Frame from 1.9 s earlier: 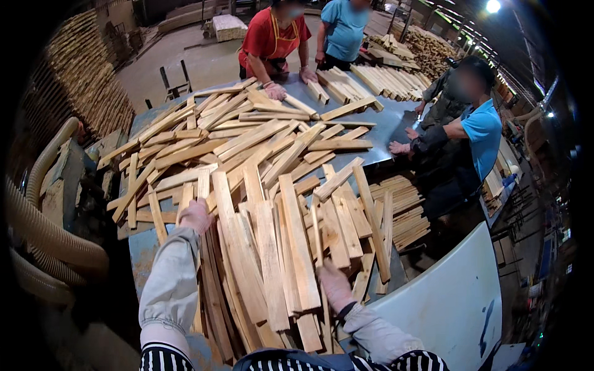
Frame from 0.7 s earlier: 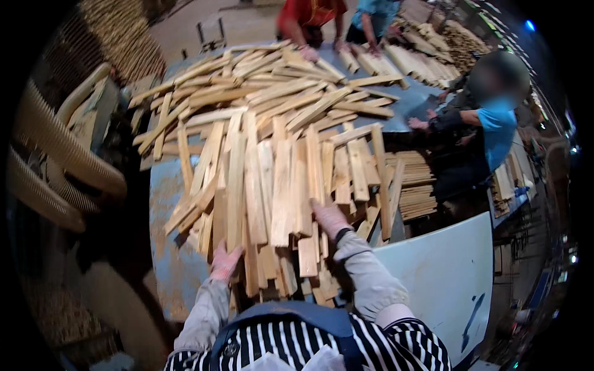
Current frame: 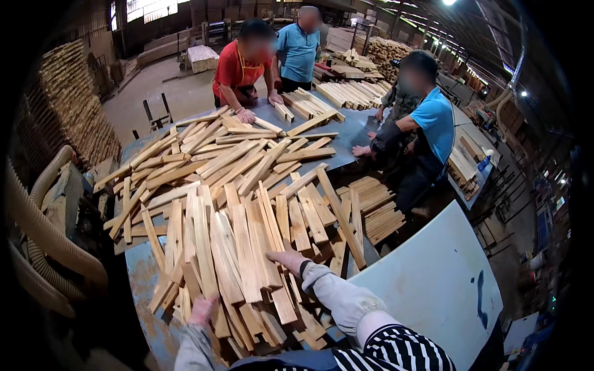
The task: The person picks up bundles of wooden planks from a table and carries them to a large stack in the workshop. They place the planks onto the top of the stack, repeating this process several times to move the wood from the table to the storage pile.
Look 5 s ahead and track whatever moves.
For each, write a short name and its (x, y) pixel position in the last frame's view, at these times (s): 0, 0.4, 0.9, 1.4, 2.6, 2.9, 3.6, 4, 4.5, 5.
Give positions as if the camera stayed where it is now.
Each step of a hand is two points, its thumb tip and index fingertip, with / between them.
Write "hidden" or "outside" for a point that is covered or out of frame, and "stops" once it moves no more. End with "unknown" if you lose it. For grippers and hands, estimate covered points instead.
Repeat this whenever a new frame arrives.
bundle of wooden planks: (239, 255) (241, 260) (243, 271) (237, 271) (245, 272) (247, 281) (243, 302) (243, 293) (241, 302) (237, 303)
left hand: (216, 298)/(214, 296) (210, 279)/(211, 281) (228, 308)/(214, 297) (210, 288)/(211, 287) (209, 274)/(224, 277) (216, 294)/(228, 293) (210, 318)/(229, 314) (217, 322)/(233, 315) (215, 330)/(233, 321) (210, 333)/(226, 321)
right hand: (267, 256)/(287, 244) (270, 274)/(292, 258) (251, 204)/(251, 193) (192, 204)/(202, 209) (266, 258)/(285, 239) (266, 286)/(281, 258) (273, 305)/(288, 278) (276, 302)/(286, 285) (277, 313)/(281, 300) (276, 314)/(275, 310)

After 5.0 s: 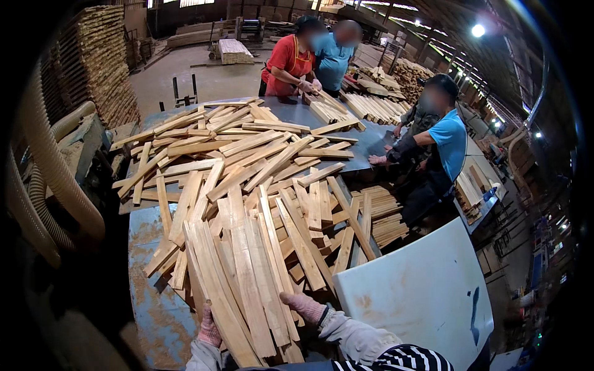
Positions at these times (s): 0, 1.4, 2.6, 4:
bundle of wooden planks: (239, 278) (230, 294) (98, 323) hidden
left hand: (205, 305)/(223, 297) (196, 317)/(212, 311) outside/(110, 362) unknown
right hand: (279, 294)/(276, 292) (254, 304)/(245, 309) (130, 350)/(121, 335) unknown

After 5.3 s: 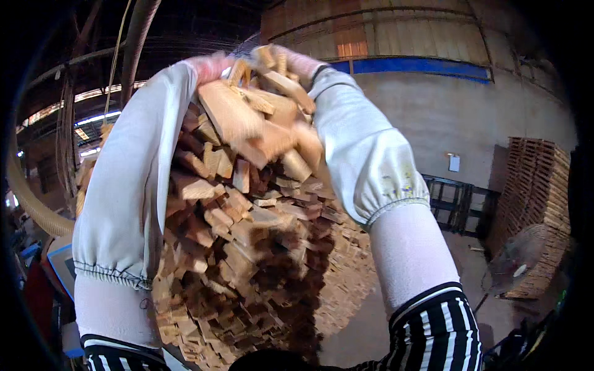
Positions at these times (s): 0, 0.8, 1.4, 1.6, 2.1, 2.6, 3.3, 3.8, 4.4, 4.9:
bundle of wooden planks: (260, 107) (324, 140) (333, 127) (342, 127) (331, 133) (322, 133) (259, 129) (327, 143) (300, 147) hidden
left hand: (242, 54)/(231, 50) (278, 102)/(263, 62) (279, 126)/(285, 80) (307, 115)/(291, 79) (318, 135)/(317, 97) (299, 131)/(314, 82) (216, 95)/(201, 86) (308, 120)/(294, 91) (348, 160)/(342, 123) (359, 306)/(329, 278)
right hand: (270, 58)/(280, 62) (350, 138)/(344, 103) (352, 127)/(355, 104) (334, 89)/(328, 77) (312, 109)/(301, 115) (264, 68)/(258, 49) (256, 75)/(246, 71) (352, 92)/(339, 82) (320, 132)/(329, 105) (330, 212)/(348, 173)

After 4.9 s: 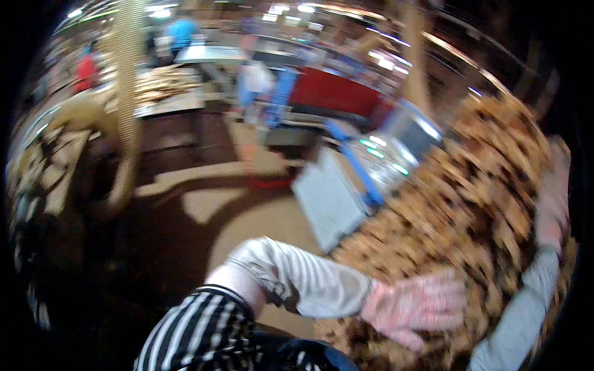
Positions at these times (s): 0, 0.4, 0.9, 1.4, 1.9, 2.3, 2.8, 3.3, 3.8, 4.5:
left hand: (411, 352)/(454, 316) (258, 243)/(257, 227) (223, 195)/(219, 189) (178, 210)/(175, 217) (166, 151)/(163, 157) (167, 144)/(166, 148) (175, 117)/(172, 122) (182, 129)/(179, 137) (151, 98)/(147, 103) (138, 98)/(127, 106)
right hand: (533, 241)/(560, 210) (364, 226)/(378, 212) (243, 185)/(242, 175) (220, 148)/(218, 147) (195, 115)/(194, 117) (193, 107)/(192, 109) (178, 97)/(177, 95) (169, 97)/(168, 98) (175, 86)/(172, 81) (172, 87)/(170, 84)

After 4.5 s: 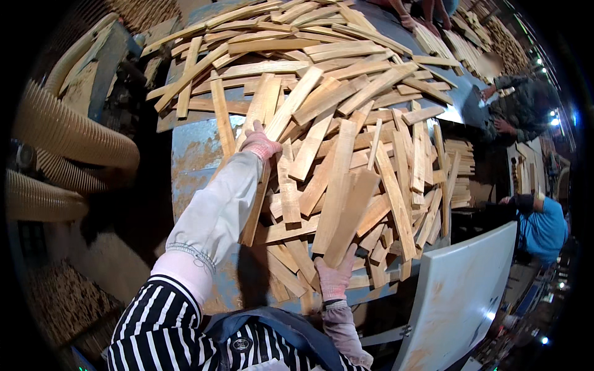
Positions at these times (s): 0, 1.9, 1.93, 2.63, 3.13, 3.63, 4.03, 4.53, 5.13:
bundle of wooden planks: (339, 199) (307, 180) (305, 180) (303, 174) (297, 172) (290, 173) (262, 197) (248, 208) (267, 223)
long tan wooden plank: (223, 119) (236, 144) (237, 145) (257, 134) (222, 125) (248, 131) hidden hidden hidden
left hand: (283, 153)/(257, 125) (240, 140)/(241, 137) (243, 146)/(241, 137) (242, 152)/(245, 157) (212, 152)/(211, 156) (265, 176)/(245, 156) (236, 202)/(238, 197) (224, 204)/(228, 196) (250, 241)/(231, 214)
right hand: (318, 260)/(353, 246) (333, 199)/(364, 195) (330, 196)/(365, 192) (315, 194)/(351, 189) (311, 198)/(346, 194) (305, 198)/(336, 191) (275, 223)/(300, 207) (257, 219)/(273, 209) (280, 232)/(295, 222)

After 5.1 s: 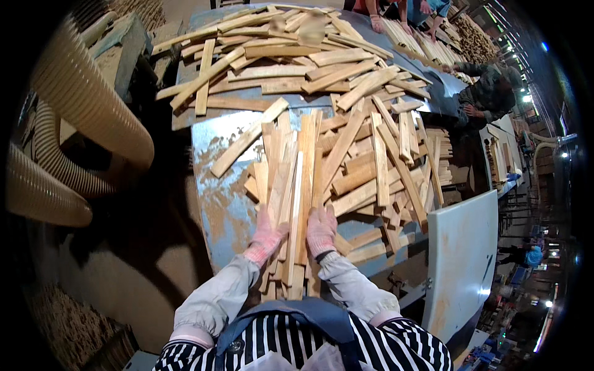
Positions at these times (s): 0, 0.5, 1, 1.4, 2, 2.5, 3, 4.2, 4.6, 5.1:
short pale wooden plank: (249, 137) (261, 123) (239, 137) (233, 140) (258, 153) (313, 166) (318, 167) (325, 169) (324, 168) (330, 168)
left hand: (285, 224)/(260, 203) (242, 165)/(231, 146) (229, 166)/(233, 166) (218, 167)/(228, 167) (243, 183)/(240, 182) (279, 193)/(242, 178) (283, 194)/(245, 179) (288, 196)/(253, 181) (289, 196)/(254, 181) (294, 196)/(257, 182)
right hand: (312, 211)/(322, 202) (329, 142)/(354, 137) (332, 139)/(354, 136) (333, 139)/(350, 137) (356, 192)/(373, 182) (349, 202)/(364, 185) (350, 202)/(365, 186) (352, 203)/(369, 187) (352, 203)/(370, 187) (359, 199)/(371, 185)

